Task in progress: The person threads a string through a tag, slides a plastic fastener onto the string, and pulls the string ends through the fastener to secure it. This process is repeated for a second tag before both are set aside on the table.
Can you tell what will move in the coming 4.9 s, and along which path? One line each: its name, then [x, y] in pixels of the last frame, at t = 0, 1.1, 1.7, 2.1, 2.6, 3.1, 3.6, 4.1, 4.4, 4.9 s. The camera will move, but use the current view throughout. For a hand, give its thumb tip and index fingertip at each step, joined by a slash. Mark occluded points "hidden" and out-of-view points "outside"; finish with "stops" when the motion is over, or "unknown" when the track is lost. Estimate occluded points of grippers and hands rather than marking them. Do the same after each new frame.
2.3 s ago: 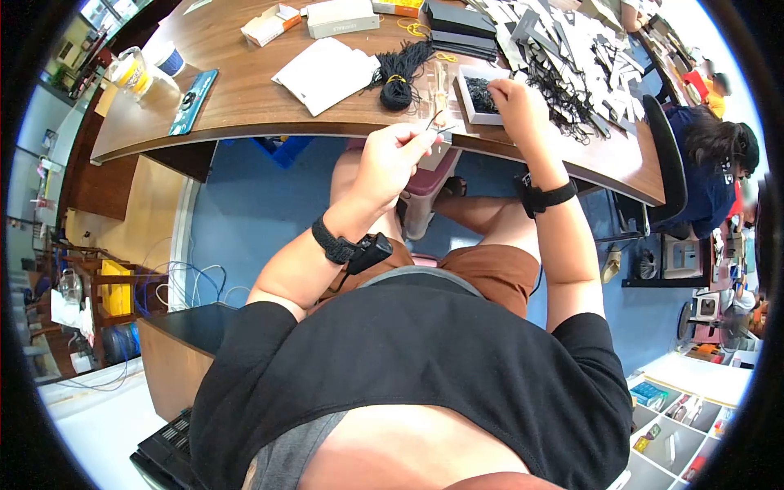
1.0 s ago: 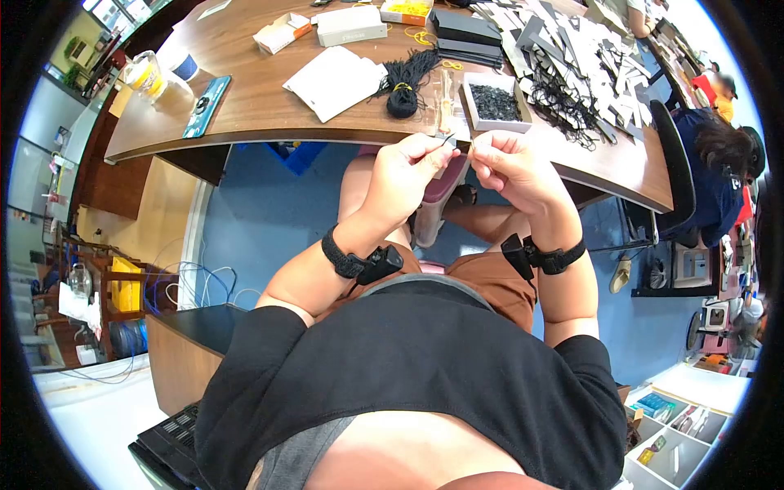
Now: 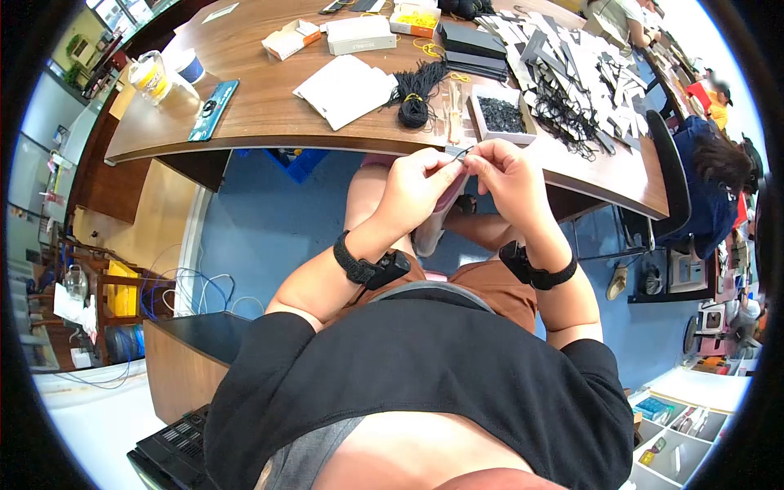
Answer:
black string: [461, 153] [467, 156] [448, 171] [456, 176] [459, 186] [463, 174] [440, 216] [431, 214] [472, 177] [483, 180]
small black plastic fastener: [466, 156] [479, 155] [462, 167] [462, 177] [476, 183] [470, 177] [463, 171] [464, 170] [475, 178] [491, 183]
left hand: [458, 166]/[458, 166] [453, 161]/[449, 173] [457, 176]/[460, 173] [458, 190]/[460, 185] [467, 190]/[466, 187] [466, 178]/[465, 171] [452, 165]/[455, 166] [455, 173]/[458, 174] [459, 179]/[462, 177] [471, 182]/[473, 181]
right hand: [467, 163]/[467, 161] [489, 167]/[487, 155] [477, 182]/[473, 173] [469, 184]/[473, 180] [484, 178]/[479, 193] [477, 175]/[476, 183] [466, 175]/[471, 167] [469, 181]/[475, 170] [479, 183]/[483, 180] [523, 172]/[518, 166]

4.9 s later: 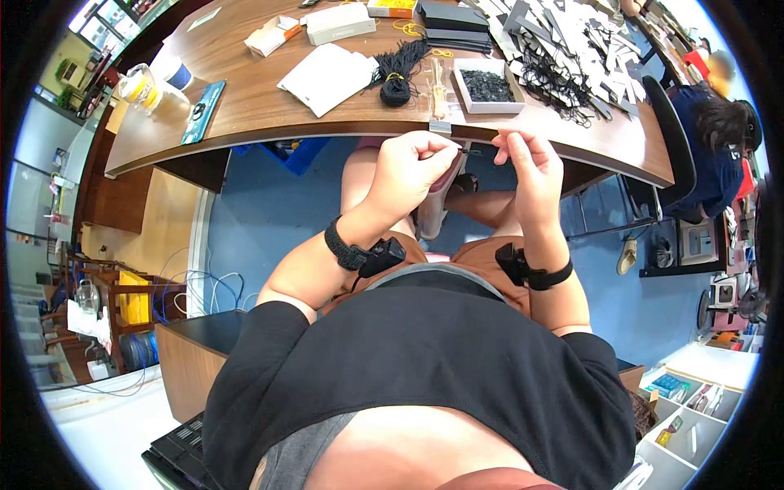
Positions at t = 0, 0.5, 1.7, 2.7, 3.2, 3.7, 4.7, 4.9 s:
translucent grey paper tag: [436, 142] [436, 142] [436, 142] [436, 142] [419, 140] [429, 163] [427, 164] [437, 157]
black string: [466, 149] [454, 143] [422, 162] [436, 159] [441, 149] [443, 148] [451, 155] [457, 143]
small black plastic fastener: [474, 152] [467, 144] [437, 156] hidden hidden hidden hidden hidden
left hand: [453, 152]/[456, 151] [444, 147]/[446, 144] [415, 145]/[434, 164] [434, 154]/[437, 152] [439, 157]/[438, 159] [434, 161]/[435, 166] [420, 173]/[421, 179] [408, 171]/[407, 178]
right hand: [507, 137]/[501, 131] [472, 160]/[473, 142] [441, 161]/[442, 154] [440, 163]/[440, 169] [449, 153]/[448, 141] [445, 152]/[445, 144] [457, 143]/[451, 144] [475, 139]/[466, 146]

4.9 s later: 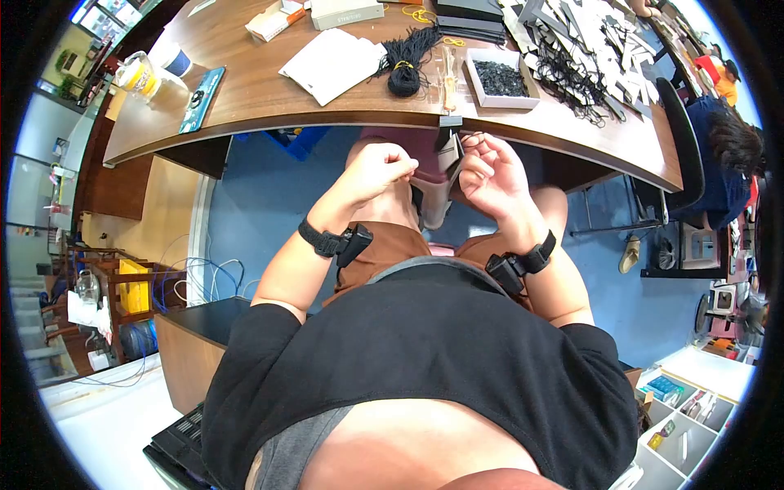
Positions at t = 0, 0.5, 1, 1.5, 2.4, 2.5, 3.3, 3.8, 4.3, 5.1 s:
translucent grey paper tag: [448, 154] [450, 179] [451, 208] [451, 185] [443, 142] [441, 166] [446, 155] [445, 140] stops
left hand: [415, 165]/[414, 172] [430, 160]/[445, 167] [460, 203]/[468, 199] [439, 180]/[445, 153] [436, 166]/[422, 140] [436, 162]/[429, 144] [443, 153]/[438, 154] [386, 100]/[388, 70] [405, 104]/[409, 72] [401, 104]/[410, 73]
right hand: [488, 136]/[479, 143] [444, 185]/[447, 166] [469, 156]/[465, 158] [464, 181]/[469, 180] [453, 144]/[447, 147] [446, 160]/[444, 164] [450, 153]/[452, 158] [425, 86]/[427, 74] [426, 87]/[430, 83] [446, 108]/[451, 106]

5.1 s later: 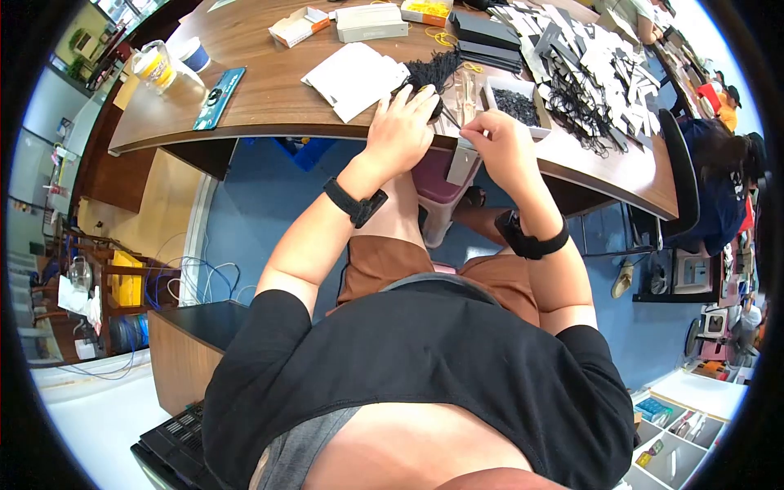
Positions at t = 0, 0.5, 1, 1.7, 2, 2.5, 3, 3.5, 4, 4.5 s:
black string: [450, 116] [547, 150] [502, 130] [595, 127] [574, 146] [447, 183] [488, 172] [504, 167] [506, 163] [504, 178]
left hand: [423, 125]/[433, 96] [423, 123]/[437, 87] [501, 126]/[504, 123] [422, 65]/[418, 64] [422, 77]/[412, 75] [459, 136]/[476, 148] [485, 162]/[492, 177] [493, 181]/[496, 192] [495, 183]/[495, 197] [491, 192]/[496, 200]
right hand: [467, 134]/[472, 132] [562, 146]/[559, 149] [523, 116]/[524, 126] [620, 118]/[614, 114] [606, 127]/[597, 123] [456, 228]/[459, 223] [492, 177]/[499, 167] [511, 173]/[513, 175] [506, 177]/[493, 173] [515, 166]/[500, 165]

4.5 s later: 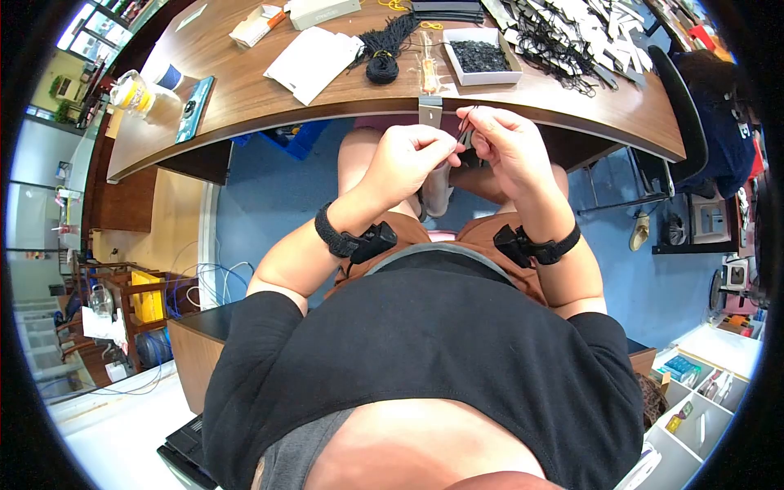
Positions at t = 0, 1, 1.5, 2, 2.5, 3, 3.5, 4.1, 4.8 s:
black string: [464, 127] [438, 103] [433, 103] [432, 93] [430, 89] [422, 90] [437, 101] [433, 106] [427, 106]
small black plastic fastener: hidden hidden hidden hidden hidden [434, 102] [441, 107] [440, 117] [443, 110]
left hand: [451, 144]/[461, 152] [436, 111]/[434, 115] [429, 113]/[435, 115] [425, 107]/[431, 109] [430, 102]/[435, 105] [419, 107]/[424, 103] [428, 114]/[436, 111] [433, 115]/[439, 117] [410, 106]/[411, 123]
right hand: [473, 112]/[458, 114] [490, 49]/[498, 49] [490, 59]/[492, 59] [491, 43]/[491, 42] [493, 49]/[489, 42] [451, 95]/[444, 59] [438, 113]/[436, 99] [451, 118]/[440, 78] [460, 122]/[455, 108]

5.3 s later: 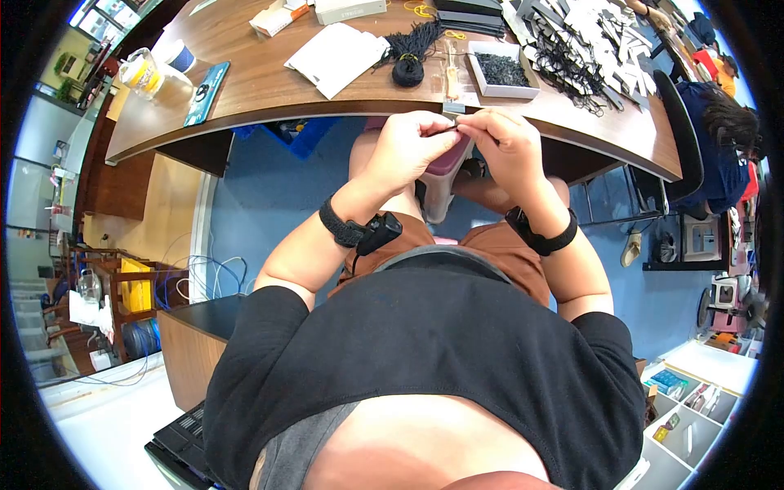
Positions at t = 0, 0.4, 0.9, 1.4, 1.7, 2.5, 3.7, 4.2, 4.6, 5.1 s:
black string: [443, 129] [445, 139] [446, 135] [436, 180] [443, 185] [437, 180] [480, 147] [440, 141] [450, 140] [449, 123]
small black plastic fastener: [456, 124] [458, 137] [458, 133] hidden hidden [473, 136] [485, 147] hidden hidden hidden
left hand: [456, 135]/[460, 129] [456, 144]/[456, 138] [452, 138]/[454, 136] [454, 137]/[455, 137] [457, 134]/[458, 138] [463, 133]/[467, 136] [472, 145]/[474, 147] [443, 125]/[451, 138] [441, 131]/[449, 136] [437, 129]/[435, 126]
right hand: [467, 131]/[466, 124] [463, 142]/[469, 137] [465, 129]/[465, 146] [461, 144]/[464, 144] [465, 140]/[469, 139] [479, 141]/[484, 136] [490, 153]/[494, 144] [457, 144]/[459, 135] [459, 142]/[460, 140] [464, 125]/[465, 132]

